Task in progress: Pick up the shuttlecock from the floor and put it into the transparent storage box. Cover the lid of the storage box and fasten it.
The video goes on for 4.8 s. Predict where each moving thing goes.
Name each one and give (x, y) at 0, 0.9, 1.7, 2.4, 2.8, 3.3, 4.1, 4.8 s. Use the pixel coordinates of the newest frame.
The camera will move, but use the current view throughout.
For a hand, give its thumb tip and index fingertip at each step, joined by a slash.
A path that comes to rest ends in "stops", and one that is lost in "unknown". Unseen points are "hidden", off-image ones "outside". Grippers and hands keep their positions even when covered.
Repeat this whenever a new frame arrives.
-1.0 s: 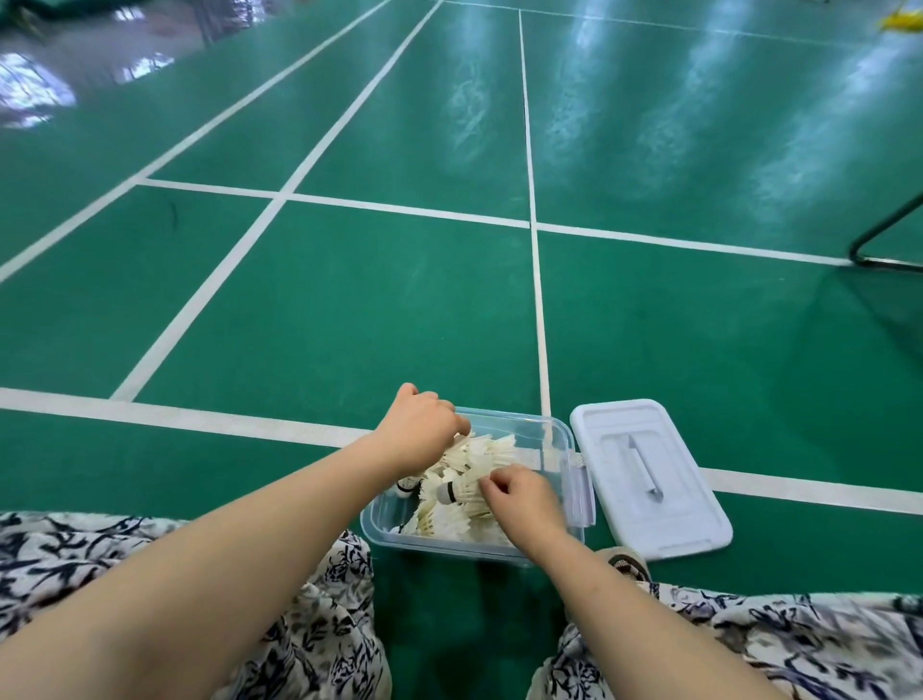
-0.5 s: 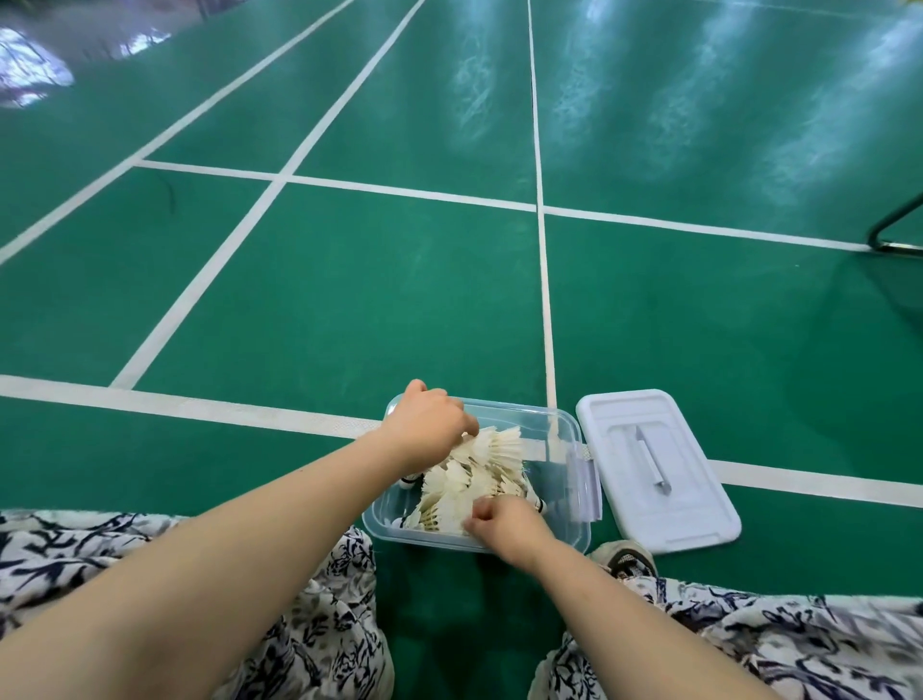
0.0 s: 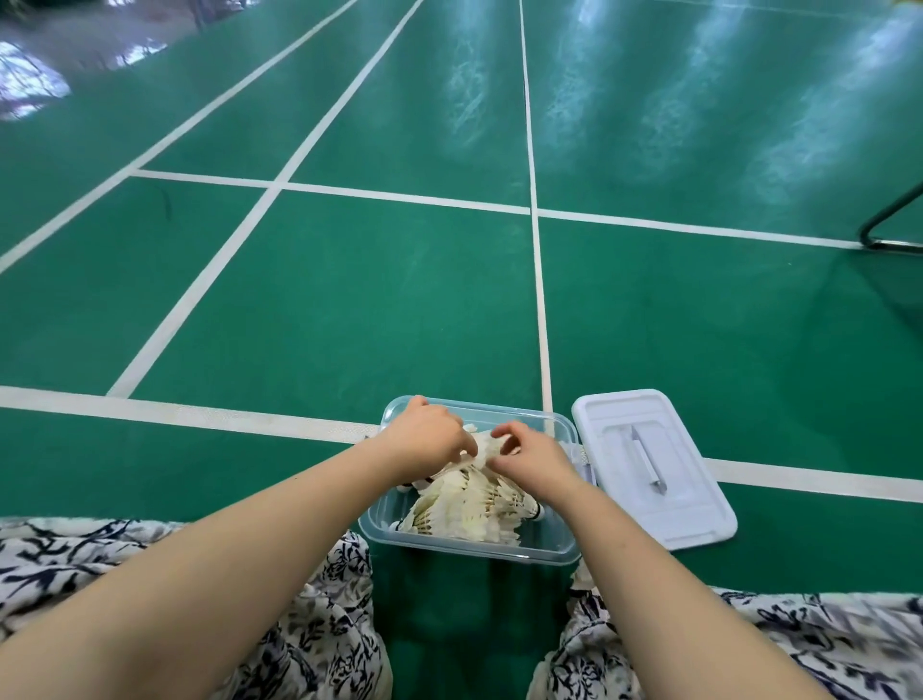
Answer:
white feather shuttlecock: (483, 449) (493, 501) (485, 518) hidden hidden hidden hidden hidden
white feather shuttlecock: hidden hidden hidden (511, 459) (531, 460) (496, 523) hidden hidden
left hand: (459, 442)/(475, 447) (470, 438)/(475, 418) (480, 452)/(468, 448) (524, 440)/(520, 438) (520, 422)/(525, 398) (493, 422)/(503, 382) (540, 391)/(542, 349) (576, 399)/(575, 366)
right hand: (486, 458)/(487, 436) (509, 487)/(506, 494) (492, 540)/(497, 526) (504, 462)/(511, 446) (523, 470)/(529, 470) (501, 516)/(502, 519) (621, 390)/(616, 399) (625, 454)/(622, 448)

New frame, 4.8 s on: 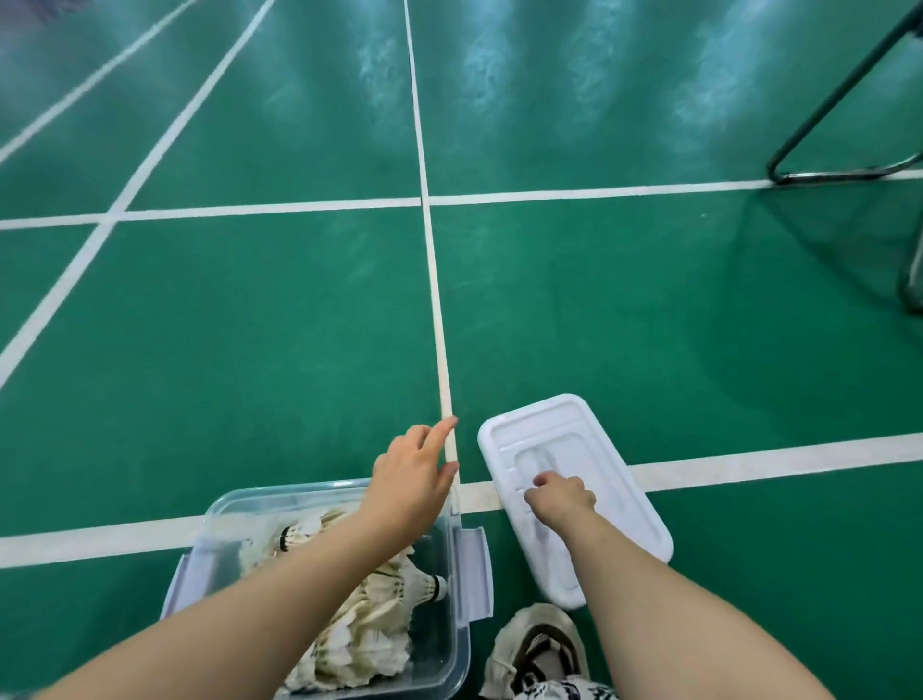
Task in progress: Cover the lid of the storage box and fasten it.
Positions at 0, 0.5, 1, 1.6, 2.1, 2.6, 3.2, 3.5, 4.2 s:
white plastic lid with handle: (571, 491) (536, 427) (366, 518) (327, 593) (333, 587) (341, 522) (347, 524) (343, 523) (339, 526)
left hand: (453, 452)/(450, 406) (435, 445)/(433, 397) (241, 490)/(246, 496) (232, 585)/(217, 532) (227, 573)/(201, 525) (220, 515)/(205, 538) (214, 517)/(207, 539) (214, 518)/(208, 542) (209, 517)/(201, 532)
right hand: (536, 491)/(537, 478) (568, 439)/(547, 420) (378, 479)/(347, 448) (340, 591)/(309, 578) (312, 627)/(315, 545) (316, 563)/(326, 486) (447, 466)/(484, 491) (447, 463)/(474, 486) (447, 469)/(468, 478)

